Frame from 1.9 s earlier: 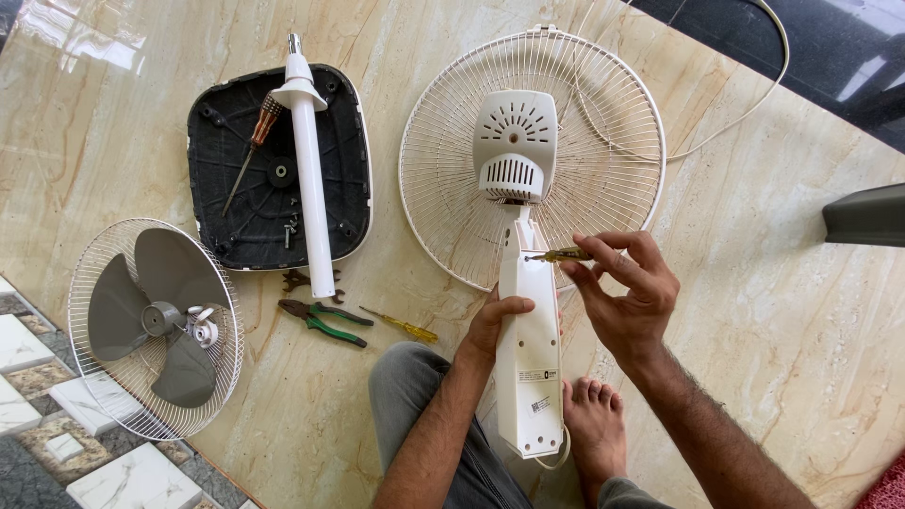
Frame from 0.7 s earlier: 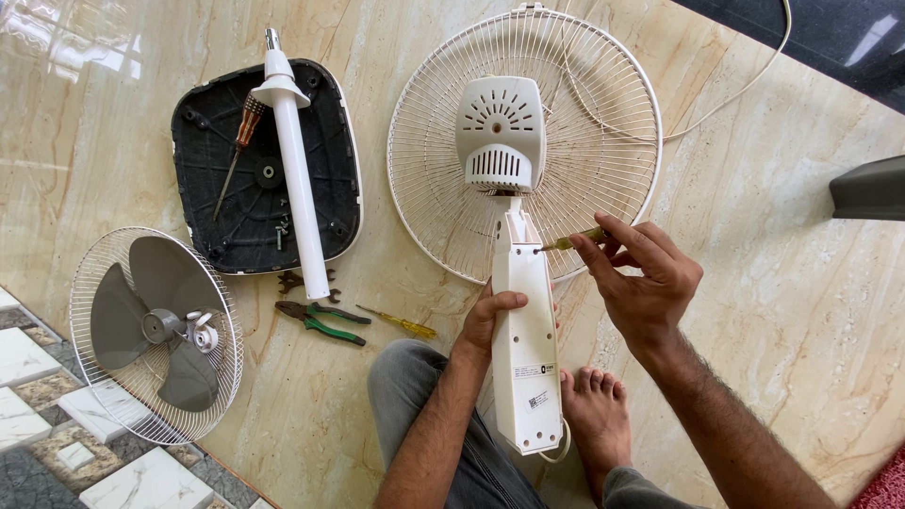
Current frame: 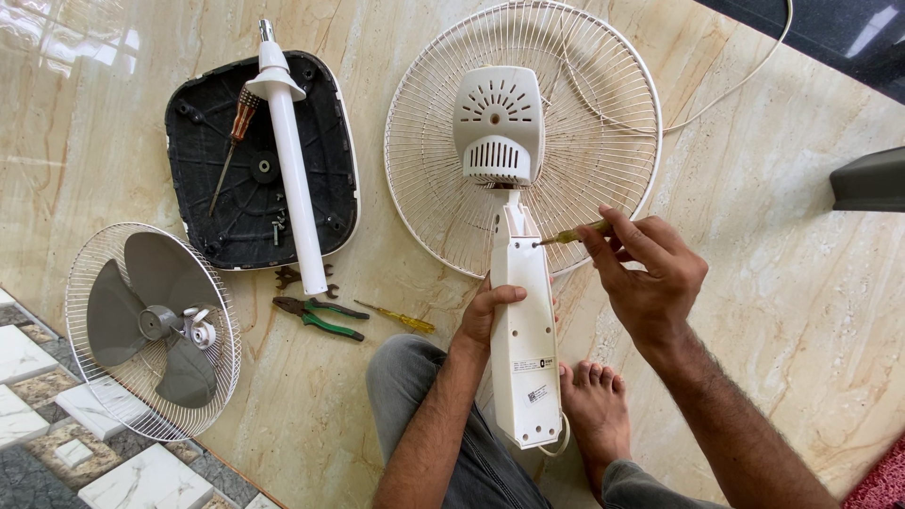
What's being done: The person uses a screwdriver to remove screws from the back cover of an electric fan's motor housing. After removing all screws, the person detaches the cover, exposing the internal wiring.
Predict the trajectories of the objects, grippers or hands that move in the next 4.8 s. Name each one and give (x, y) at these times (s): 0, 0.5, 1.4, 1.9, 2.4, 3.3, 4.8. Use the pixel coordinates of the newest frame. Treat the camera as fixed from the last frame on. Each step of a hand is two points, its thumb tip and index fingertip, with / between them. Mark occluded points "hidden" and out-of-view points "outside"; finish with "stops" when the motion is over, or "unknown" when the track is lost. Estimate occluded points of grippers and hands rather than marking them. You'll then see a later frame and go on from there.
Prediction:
right hand: (585, 232)/(600, 207) (583, 227)/(579, 201) (582, 231)/(589, 211) (588, 232)/(594, 198) (601, 237)/(621, 210) (575, 238)/(591, 216) (591, 224)/(605, 212)

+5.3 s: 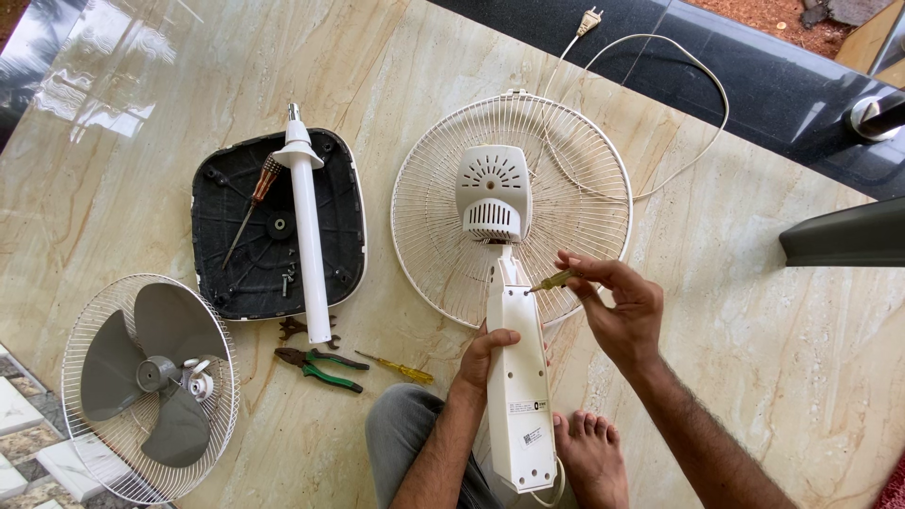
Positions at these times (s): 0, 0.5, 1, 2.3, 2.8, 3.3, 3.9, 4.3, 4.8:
yellow-green handled screwdriver: (559, 279) (557, 294) (554, 298) (556, 295) (554, 294) (556, 291) (560, 295) (559, 292) (559, 285)
right hand: (568, 280)/(570, 268) (569, 292)/(564, 281) (561, 297)/(571, 287) (560, 297)/(568, 284) (560, 295)/(570, 286) (567, 290)/(581, 285) (573, 290)/(589, 281) (569, 291)/(584, 284) (577, 288)/(583, 272)

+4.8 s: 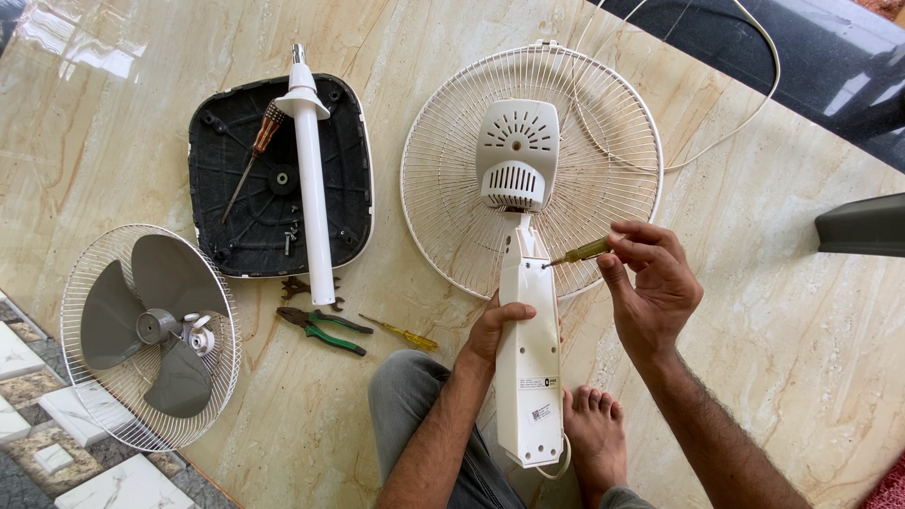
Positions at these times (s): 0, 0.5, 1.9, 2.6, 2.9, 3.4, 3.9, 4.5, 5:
yellow-green handled screwdriver: (584, 252) (585, 251) (583, 248) (581, 249) (578, 249) (581, 246) (617, 253) (589, 361) (577, 368)
left hand: (530, 310)/(552, 290) (530, 309)/(552, 290) (530, 308)/(550, 291) (528, 307)/(548, 287) (528, 306)/(548, 287) (528, 307)/(548, 289) (527, 306)/(548, 290) (524, 298)/(549, 281) (538, 354)/(517, 306)
right hand: (603, 255)/(612, 239) (601, 249)/(615, 240) (608, 243)/(618, 228) (595, 242)/(607, 225) (586, 250)/(596, 228) (594, 244)/(610, 217) (641, 249)/(659, 230) (595, 323)/(575, 334) (580, 335)/(563, 344)

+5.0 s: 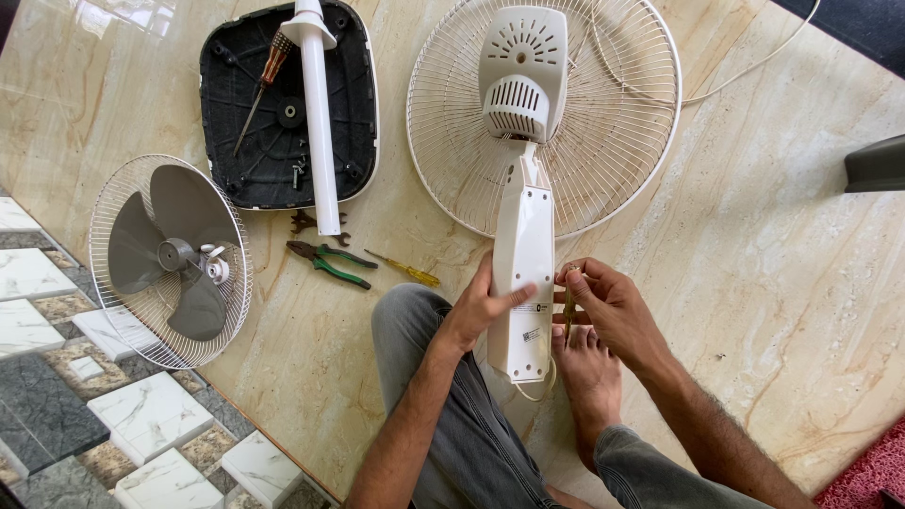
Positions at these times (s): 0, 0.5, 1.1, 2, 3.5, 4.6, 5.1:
yellow-green handled screwdriver: (570, 307) (597, 272) (553, 266) (547, 263) (544, 275) stops
left hand: (530, 291)/(514, 248) (513, 303)/(525, 276) stops
right hand: (574, 274)/(557, 284) (615, 254)/(604, 243) (564, 275)/(565, 251) (557, 271)/(567, 252) (559, 278)/(566, 266) (558, 278)/(560, 264) (561, 278)/(554, 271)

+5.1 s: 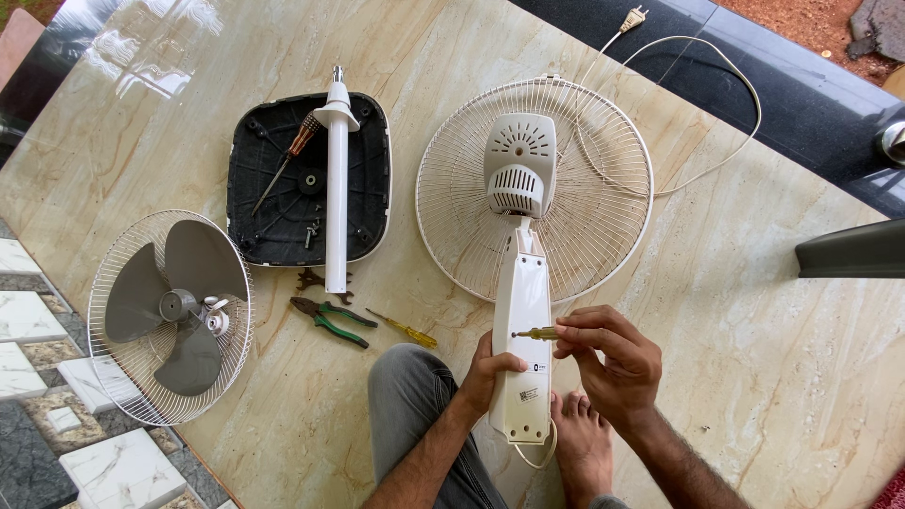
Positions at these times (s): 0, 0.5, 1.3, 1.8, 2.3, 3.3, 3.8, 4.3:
right hand: (563, 337)/(557, 330) (566, 330)/(572, 320) (572, 327)/(572, 318) (568, 329)/(576, 318) (562, 340)/(570, 322) (580, 325)/(584, 307) (571, 329)/(579, 318) (568, 332)/(576, 321)

